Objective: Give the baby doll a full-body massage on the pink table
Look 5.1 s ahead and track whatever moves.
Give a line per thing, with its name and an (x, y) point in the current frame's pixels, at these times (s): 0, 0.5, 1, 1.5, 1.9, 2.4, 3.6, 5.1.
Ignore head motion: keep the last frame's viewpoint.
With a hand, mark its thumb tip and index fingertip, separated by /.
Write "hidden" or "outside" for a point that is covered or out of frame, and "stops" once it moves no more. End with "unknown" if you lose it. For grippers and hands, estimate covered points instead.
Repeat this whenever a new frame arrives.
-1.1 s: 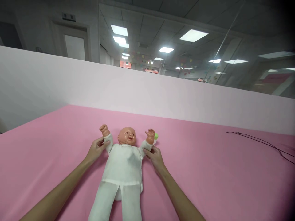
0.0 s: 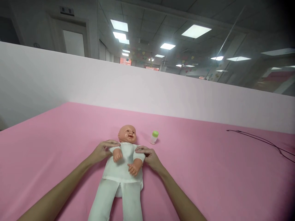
baby doll in white outfit: (124, 167) (124, 167) (123, 167) (123, 167) (123, 167) (125, 155) stops
left hand: (116, 151)/(120, 146) (115, 148)/(117, 147) (110, 137)/(109, 135) (94, 136)/(93, 132) (112, 149)/(117, 146) (112, 146)/(119, 144) (147, 127)/(153, 131) unknown
right hand: (138, 157)/(136, 152) (140, 153)/(139, 150) (144, 146)/(145, 145) (161, 141)/(163, 143) (158, 147)/(157, 146) (145, 145)/(140, 146) (155, 133)/(155, 132) (135, 137)/(136, 127)

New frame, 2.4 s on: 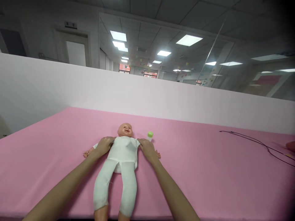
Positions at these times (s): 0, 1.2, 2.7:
left hand: (111, 145)/(117, 144) (142, 128)/(148, 132) unknown
right hand: (141, 144)/(136, 145) (150, 134)/(150, 133) (130, 136)/(132, 128)

